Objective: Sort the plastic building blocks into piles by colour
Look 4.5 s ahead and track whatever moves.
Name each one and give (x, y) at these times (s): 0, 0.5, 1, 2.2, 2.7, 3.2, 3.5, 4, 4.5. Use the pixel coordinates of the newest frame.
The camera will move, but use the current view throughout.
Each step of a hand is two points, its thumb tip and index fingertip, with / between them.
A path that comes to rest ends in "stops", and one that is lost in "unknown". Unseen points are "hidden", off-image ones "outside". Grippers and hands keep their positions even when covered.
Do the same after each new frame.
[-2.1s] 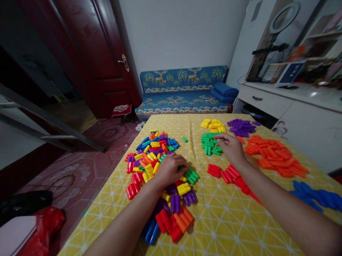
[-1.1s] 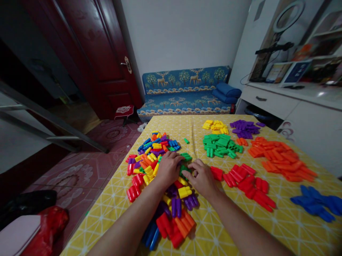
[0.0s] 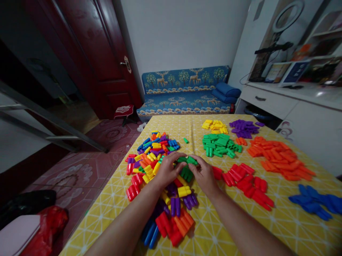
green building block: (191, 161) (193, 160) (193, 160) (198, 159) (191, 162) (221, 139) (223, 135) hidden hidden
green building block: (182, 160) (182, 158) (184, 161) (183, 159) (185, 164) (185, 160) (185, 160) (185, 158) (211, 140)
left hand: (187, 162)/(188, 158) (180, 155)/(181, 161) (183, 157)/(178, 167) (182, 155)/(179, 164) (184, 158)/(181, 166) (183, 157)/(180, 165) (183, 157)/(183, 162) (185, 162)/(186, 159) (186, 161)/(189, 162)
right hand: (190, 162)/(188, 156) (191, 163)/(190, 156) (194, 163)/(190, 155) (199, 160)/(196, 155) (192, 164)/(188, 159) (218, 141)/(219, 139) (226, 136)/(224, 132) (199, 154)/(198, 147) (208, 141)/(208, 138)

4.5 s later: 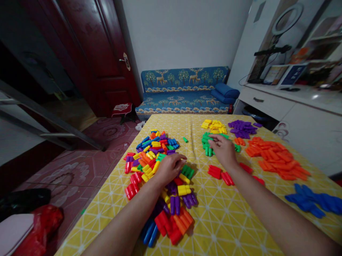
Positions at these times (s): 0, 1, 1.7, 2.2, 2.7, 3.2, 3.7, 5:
small green single block: (185, 140) (185, 140) (191, 132) (204, 133) hidden hidden hidden hidden
green three-prong block: (188, 172) (188, 172) (188, 172) (188, 172) (188, 172) (188, 169) (187, 146) (185, 145)
yellow building block: (184, 190) (184, 190) (184, 190) (184, 190) (184, 190) (183, 187) hidden (191, 158)
purple building block: (190, 200) (190, 200) (190, 200) (190, 200) (190, 200) (192, 192) (186, 157) (187, 154)
orange building block: (183, 220) (183, 220) (183, 220) (183, 220) (183, 220) (183, 220) (183, 220) (185, 169)
left hand: (185, 160)/(188, 161) (189, 140)/(192, 137) (192, 136)/(192, 134) (207, 134)/(206, 132) (174, 156)/(174, 154) (191, 200)/(191, 175) (184, 152)/(186, 148) (183, 173)/(185, 161)
right hand: (208, 140)/(207, 137) (188, 166)/(185, 164) (188, 166)/(183, 166) (188, 167)/(184, 165) (189, 165)/(185, 164) (196, 158)/(192, 159) (193, 159)/(189, 153) (191, 161)/(191, 154)

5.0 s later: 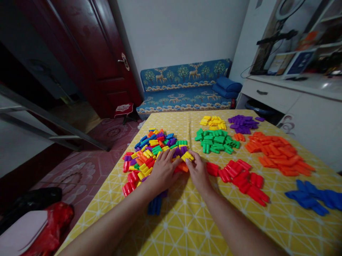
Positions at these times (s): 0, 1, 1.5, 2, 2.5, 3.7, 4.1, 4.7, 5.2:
yellow building block: (188, 156) (181, 170) (178, 169) (185, 161) (185, 160) (212, 120) (214, 117) hidden hidden
orange building block: (182, 167) (173, 175) hidden hidden hidden hidden hidden hidden hidden
yellow building block: hidden hidden (174, 151) (176, 154) (175, 159) (175, 157) (175, 158) (175, 157) (180, 155)
left hand: (179, 171)/(182, 159) (182, 152)/(186, 150) (176, 152)/(176, 147) (178, 156)/(179, 149) (183, 161)/(184, 155) (179, 160)/(182, 150) (180, 160)/(182, 152) (174, 164)/(180, 148) (181, 160)/(181, 153)
right hand: (187, 159)/(187, 152) (187, 162)/(184, 159) (182, 175)/(175, 166) (188, 161)/(186, 156) (187, 160)/(186, 154) (210, 123)/(213, 117) (212, 118)/(215, 116) (206, 123)/(206, 128) (183, 162)/(183, 153)

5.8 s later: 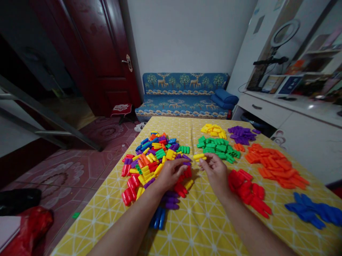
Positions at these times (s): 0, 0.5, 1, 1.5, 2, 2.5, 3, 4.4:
yellow building block: (199, 157) (214, 129) hidden hidden hidden hidden hidden hidden
yellow building block: (171, 154) (171, 154) (174, 155) (177, 156) (182, 159) (194, 167) (193, 173) (191, 167)
left hand: (187, 166)/(190, 162) (186, 167)/(191, 168) (180, 161)/(185, 158) (173, 162)/(176, 152) (181, 159)/(180, 158) (182, 161)/(178, 169) (183, 171)/(180, 169) (185, 169)/(191, 163)
right hand: (200, 158)/(203, 155) (211, 131)/(213, 128) (190, 172)/(191, 160) (191, 175)/(189, 164) (189, 171)/(189, 160) (198, 166)/(195, 161) (192, 171)/(189, 164) (190, 170)/(190, 160)

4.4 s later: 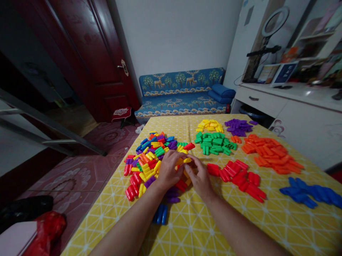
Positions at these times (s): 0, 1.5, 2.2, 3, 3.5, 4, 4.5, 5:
yellow building block: (188, 161) (190, 164) (187, 169) (195, 162) (193, 163) (185, 178) (190, 164) (191, 160)
yellow building block: hidden (182, 158) (179, 154) (181, 162) (173, 158) (177, 155) (179, 153) (186, 157)
left hand: (182, 164)/(187, 157) (184, 160)/(183, 156) (180, 157)/(177, 155) (180, 158)/(182, 156) (174, 156)/(178, 149) (174, 160)/(179, 153) (177, 156)/(180, 147) (182, 163)/(187, 152)
right hand: (186, 165)/(187, 155) (187, 163)/(188, 156) (182, 172)/(181, 163) (196, 159)/(194, 160) (190, 163)/(186, 155) (187, 188)/(181, 172) (188, 162)/(188, 163) (190, 162)/(188, 158)

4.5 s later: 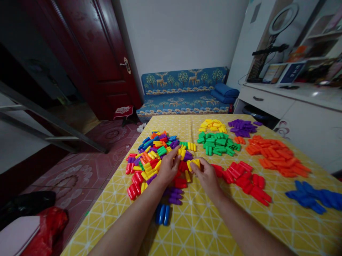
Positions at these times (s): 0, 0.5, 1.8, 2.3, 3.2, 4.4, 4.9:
purple building block: (188, 156) (188, 156) (188, 156) (188, 156) (182, 161) (185, 159) (185, 160)
yellow building block: (193, 164) (195, 161) (207, 119) hidden hidden hidden hidden
yellow building block: (182, 153) (189, 157) hidden hidden hidden hidden hidden
left hand: (180, 156)/(183, 146) (185, 163)/(190, 152) (182, 161)/(189, 159) (178, 157)/(184, 153) (178, 166)/(181, 154) (184, 158)/(184, 149) (183, 157)/(186, 152)
right hand: (191, 162)/(191, 163) (194, 162)/(191, 159) (192, 143)/(189, 140) (191, 170)/(186, 164) (190, 172)/(184, 155) (188, 165)/(192, 158) (185, 167)/(188, 155)

